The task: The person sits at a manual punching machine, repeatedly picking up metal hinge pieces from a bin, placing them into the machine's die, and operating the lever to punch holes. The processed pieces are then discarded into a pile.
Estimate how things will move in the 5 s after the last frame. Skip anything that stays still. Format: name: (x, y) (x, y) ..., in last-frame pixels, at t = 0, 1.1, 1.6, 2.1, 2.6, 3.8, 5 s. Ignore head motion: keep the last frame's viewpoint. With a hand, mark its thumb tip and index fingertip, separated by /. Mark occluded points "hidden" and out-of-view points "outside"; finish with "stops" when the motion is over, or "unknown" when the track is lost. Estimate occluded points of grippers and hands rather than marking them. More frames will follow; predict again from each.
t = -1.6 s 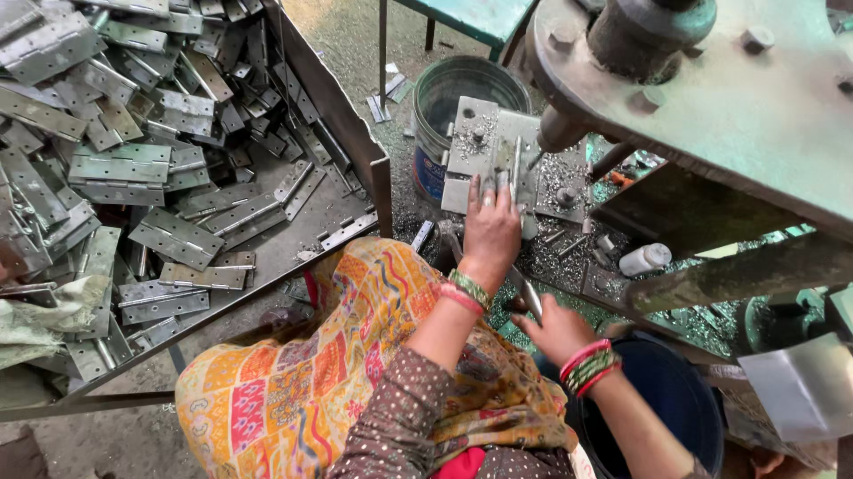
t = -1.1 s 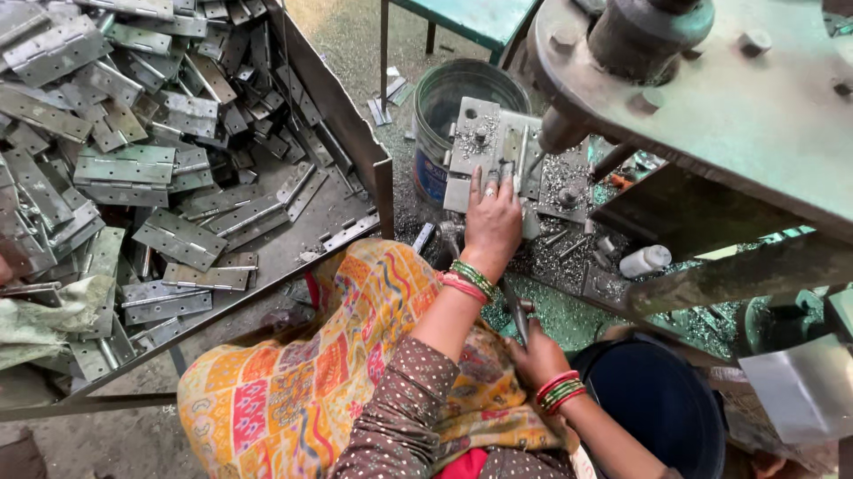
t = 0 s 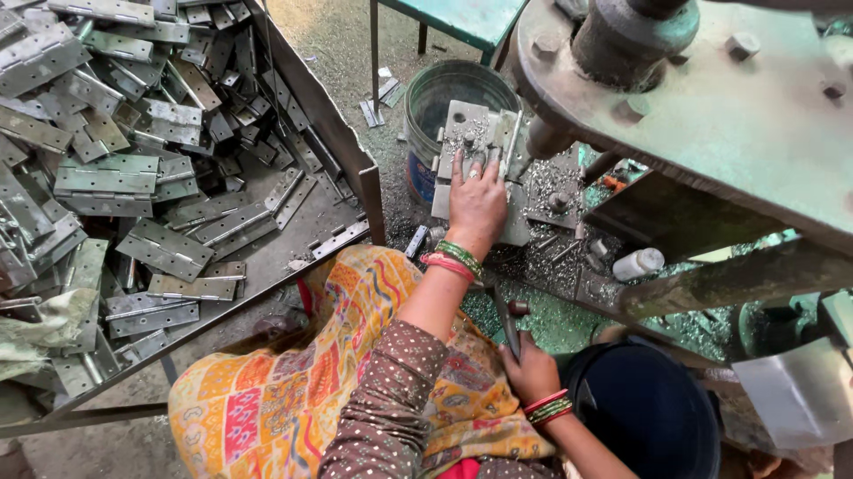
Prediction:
steel butt hinge: (504, 144) (501, 194) (496, 192) (509, 197) (506, 181) (505, 152) (518, 131)
curved metal machine lever: (504, 314) (530, 305) (529, 301) (505, 311) (517, 299) (515, 300) (528, 290)
left hand: (498, 186)/(497, 180) (535, 212)/(531, 209) (505, 217)/(487, 188) (501, 232)/(493, 212) (499, 214)/(495, 194) (501, 198)/(498, 190) (450, 225)/(452, 205)
right hand: (501, 345)/(518, 340) (570, 294)/(574, 278) (562, 293)/(560, 281) (500, 342)/(521, 321) (510, 330)/(532, 310) (508, 334)/(536, 325) (533, 319)/(544, 302)

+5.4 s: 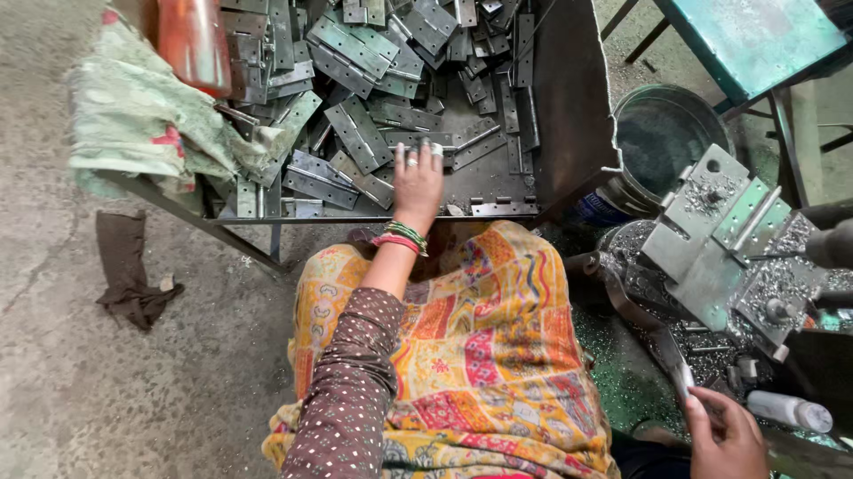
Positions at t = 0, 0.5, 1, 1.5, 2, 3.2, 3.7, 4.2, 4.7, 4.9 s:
steel butt hinge: (429, 145) (421, 142) (434, 146) (445, 154) (449, 142) (784, 303) (783, 303) (770, 262) (785, 261) (783, 261)
curved metal machine lever: (666, 353) (677, 354) (674, 354) (676, 355) (682, 360) (675, 371) (624, 387) (657, 368) (655, 366) (633, 381)
left hand: (433, 167)/(433, 143) (436, 155)/(435, 147) (438, 164)/(428, 163) (424, 179)/(422, 168) (438, 159)/(432, 156) (714, 327)/(736, 301) (716, 319)/(715, 289) (719, 281)/(721, 258) (708, 288)/(710, 274) (713, 284)/(712, 271)
right hand: (691, 401)/(694, 395) (716, 403)/(714, 402) (704, 400)/(704, 394) (699, 400)/(700, 396) (703, 398)/(703, 394) (653, 406)/(681, 407) (607, 405)/(626, 407) (631, 388)/(662, 397) (625, 391)/(660, 398) (616, 400)/(637, 409)

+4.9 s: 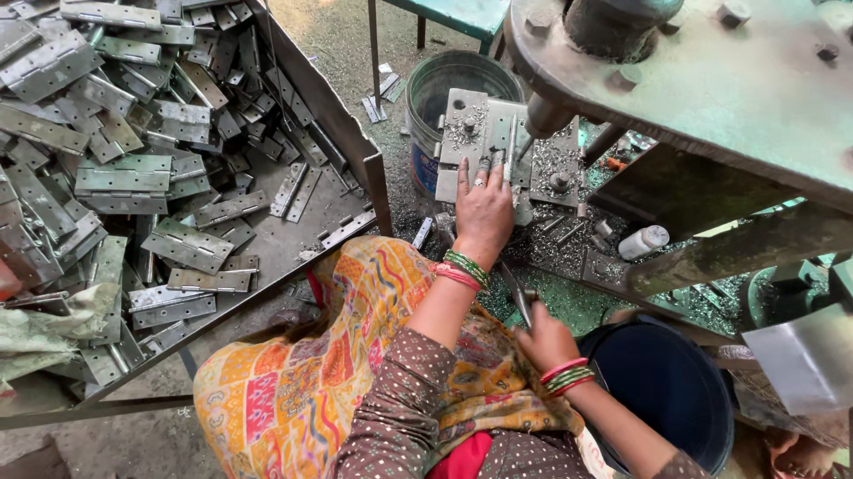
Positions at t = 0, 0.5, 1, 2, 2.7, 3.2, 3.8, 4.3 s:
steel butt hinge: (508, 149) (511, 149) (517, 129) (527, 200) (496, 171) (510, 179) (506, 161) (502, 158)
curved metal machine lever: (517, 293) (519, 281) (528, 271) (539, 278) (534, 278) (523, 274) (526, 273) (517, 292)
left hand: (501, 189)/(499, 179) (502, 188)/(502, 166) (505, 171)/(506, 159) (511, 231)/(510, 215) (479, 191)/(472, 162) (503, 216)/(498, 190) (500, 197)/(495, 179) (502, 206)/(493, 185)
right hand: (512, 316)/(534, 311) (515, 313)/(537, 299) (520, 305)/(548, 295) (560, 265)/(577, 247) (555, 274)/(567, 260) (540, 284)/(555, 268) (517, 305)/(541, 292) (513, 319)/(535, 304)

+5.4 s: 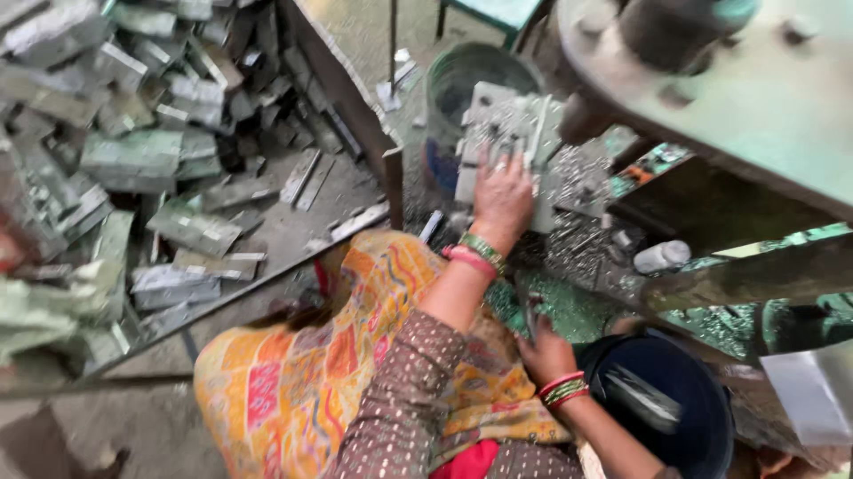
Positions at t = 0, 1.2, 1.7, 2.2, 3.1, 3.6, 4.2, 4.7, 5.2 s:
steel butt hinge: (536, 133) (544, 108) stops
steel butt hinge: (195, 228) (195, 228) (195, 228) (195, 228) (165, 212) (269, 166) (527, 172) (537, 168) (536, 163)
curved metal machine lever: (525, 306) (563, 247) (563, 247) (563, 247) (546, 263) (540, 261) (550, 268) (541, 272) (540, 276)
left hand: (532, 175)/(522, 160) (343, 240)/(325, 219) (322, 228)/(308, 214) (267, 226)/(240, 223) (185, 224)/(161, 217) (270, 199)/(245, 191) (510, 208)/(505, 170) (526, 206)/(523, 178) (526, 208)/(521, 183)
right hand: (517, 329)/(538, 317) (431, 303)/(429, 286) (532, 263)/(535, 256) (591, 246)/(596, 247) (576, 275)/(571, 277) (566, 283)/(561, 285) (546, 295)/(567, 266) (540, 303)/(561, 291) (534, 303)/(559, 295)

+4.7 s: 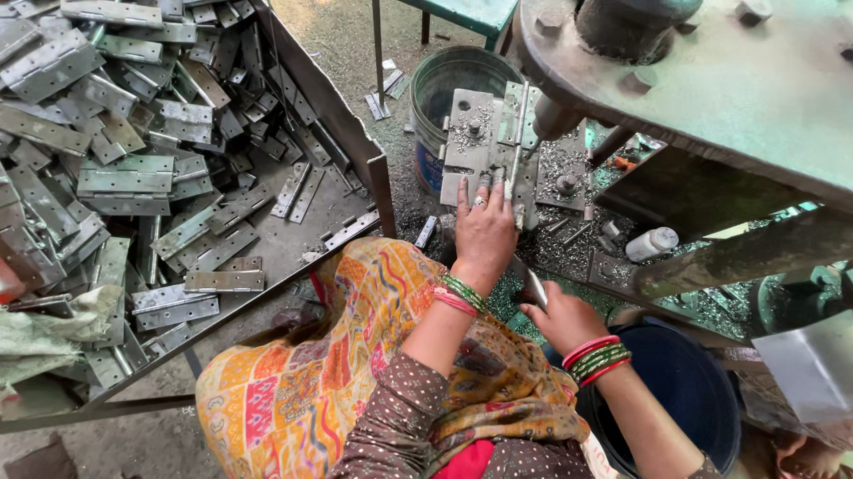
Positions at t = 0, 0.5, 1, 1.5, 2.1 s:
steel butt hinge: (513, 180) (511, 176) (512, 175) (510, 158) (512, 149)
curved metal machine lever: (529, 279) (529, 283) (520, 302) stops
left hand: (506, 217)/(502, 190) (506, 218)/(500, 195) (507, 219)/(501, 199) (504, 202)/(498, 184) (504, 195)/(501, 180)
right hand: (528, 309)/(548, 297) (524, 310)/(548, 301) (519, 326)/(539, 322) (516, 328)/(531, 324) (518, 323)/(537, 321)

